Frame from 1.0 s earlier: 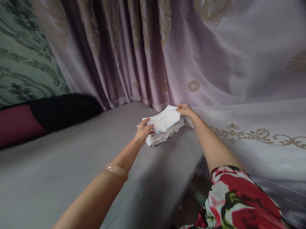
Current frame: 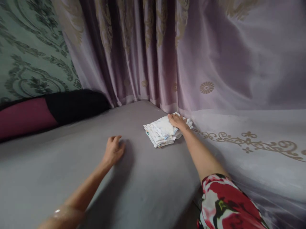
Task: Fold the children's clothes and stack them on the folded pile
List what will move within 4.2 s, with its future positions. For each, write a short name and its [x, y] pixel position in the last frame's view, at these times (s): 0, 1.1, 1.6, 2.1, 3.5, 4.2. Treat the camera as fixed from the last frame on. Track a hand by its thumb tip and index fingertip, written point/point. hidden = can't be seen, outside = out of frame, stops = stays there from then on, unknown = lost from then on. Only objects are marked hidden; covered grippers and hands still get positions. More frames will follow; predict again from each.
folded white baby garment with blue trim: [166, 125] [131, 151] stops
left hand: [123, 142]/[122, 137] [54, 171]/[53, 166] outside unknown

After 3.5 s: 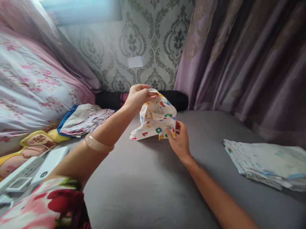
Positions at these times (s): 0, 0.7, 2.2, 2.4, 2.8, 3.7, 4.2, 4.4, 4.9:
child's white shirt with colorful letters: [157, 118] [165, 138] [153, 163] [153, 162] [161, 137] [161, 103] [155, 111] [153, 106] [153, 113]
left hand: [150, 91]/[151, 87] [127, 110]/[128, 116] [137, 147]/[134, 146] [133, 146]/[133, 147] [136, 110]/[135, 112] [136, 80]/[136, 83] [135, 84]/[133, 87] [123, 76]/[125, 81] [126, 89]/[126, 99]
right hand: [169, 129]/[175, 122] [187, 121]/[181, 124] [176, 147]/[173, 147] [177, 144]/[175, 146] [177, 116]/[178, 118] [183, 75]/[183, 79] [178, 78]/[179, 82] [179, 80]/[183, 83] [173, 99]/[178, 101]

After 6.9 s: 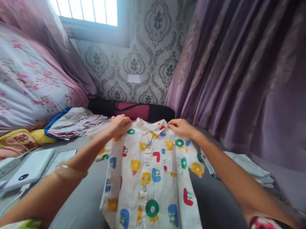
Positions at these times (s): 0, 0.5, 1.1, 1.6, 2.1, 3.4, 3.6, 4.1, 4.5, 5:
child's white shirt with colorful letters: [149, 175] [147, 176] [144, 165] [144, 164] [142, 166] [144, 165] [144, 161] stops
left hand: [131, 123]/[130, 126] [136, 136]/[137, 137] [138, 130]/[138, 132] [142, 129]/[141, 130] [127, 130]/[124, 133] [117, 131]/[112, 130] [112, 141]/[108, 143] [120, 166]/[111, 174] [118, 164]/[112, 170] [114, 166]/[107, 170]
right hand: [169, 125]/[166, 128] [164, 139]/[162, 140] [160, 134]/[159, 135] [157, 132]/[157, 132] [170, 139]/[173, 141] [178, 138]/[178, 138] [184, 146]/[183, 146] [173, 174]/[177, 179] [175, 174]/[176, 176] [176, 175]/[173, 173]

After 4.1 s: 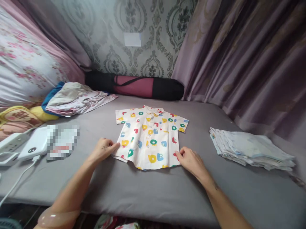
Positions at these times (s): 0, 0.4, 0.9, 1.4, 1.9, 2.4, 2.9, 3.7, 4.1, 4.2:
left hand: [121, 143]/[114, 151] [119, 142]/[114, 147] [115, 144]/[111, 146] [118, 120]/[113, 125] [120, 114]/[119, 114] [120, 114]/[116, 109] [131, 146]/[134, 136] [125, 158]/[129, 144] [144, 167]/[147, 148] [143, 168]/[147, 150]
right hand: [177, 152]/[181, 157] [179, 152]/[179, 155] [180, 154]/[177, 152] [161, 143]/[159, 146] [125, 131]/[131, 122] [115, 140]/[122, 129] [151, 138]/[149, 131] [159, 168]/[155, 152] [146, 167]/[147, 150] [146, 176]/[144, 159]

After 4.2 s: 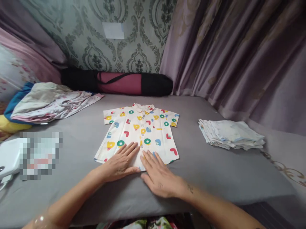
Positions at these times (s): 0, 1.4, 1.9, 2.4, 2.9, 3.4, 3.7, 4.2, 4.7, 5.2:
child's white shirt with colorful letters: [140, 134] [138, 133] [141, 136] [137, 138] [132, 137] stops
left hand: [139, 167]/[141, 148] [178, 117]/[176, 116] [168, 105]/[167, 106] [148, 109]/[144, 109] [151, 122]/[152, 120] [163, 157]/[165, 146] [162, 162]/[169, 150] [163, 175]/[171, 160] [153, 147]/[154, 140] [155, 151]/[153, 140]
right hand: [143, 175]/[139, 158] [170, 145]/[170, 148] [169, 150]/[167, 147] [164, 157]/[157, 156] [163, 135]/[159, 138] [146, 114]/[151, 108] [146, 113]/[149, 108] [146, 113]/[148, 108] [141, 112]/[143, 107] [144, 109]/[146, 105]

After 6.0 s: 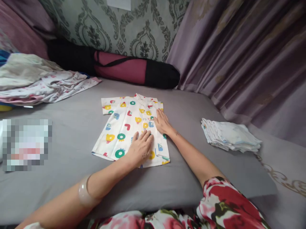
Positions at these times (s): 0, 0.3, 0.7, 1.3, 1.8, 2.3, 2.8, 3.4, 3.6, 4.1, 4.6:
child's white shirt with colorful letters: [132, 129] [132, 129] [132, 129] [136, 132] [135, 135] [135, 133] [135, 133] [144, 133] stops
left hand: [150, 145]/[154, 137] [145, 141]/[152, 135] [144, 136]/[148, 132] [109, 124]/[107, 123] [110, 124]/[108, 128] [109, 124]/[108, 130] [113, 126]/[110, 131] [129, 124]/[129, 127] [125, 124]/[126, 127] [136, 139]/[136, 126] [135, 144]/[137, 130]
right hand: [154, 118]/[157, 110] [153, 138]/[156, 127] [155, 151]/[153, 145] [147, 106]/[150, 101] [133, 100]/[132, 101] [100, 107]/[105, 101] [118, 91]/[115, 90] [151, 103]/[150, 100] [155, 102]/[154, 99] [127, 102]/[130, 98] [128, 102]/[130, 97]

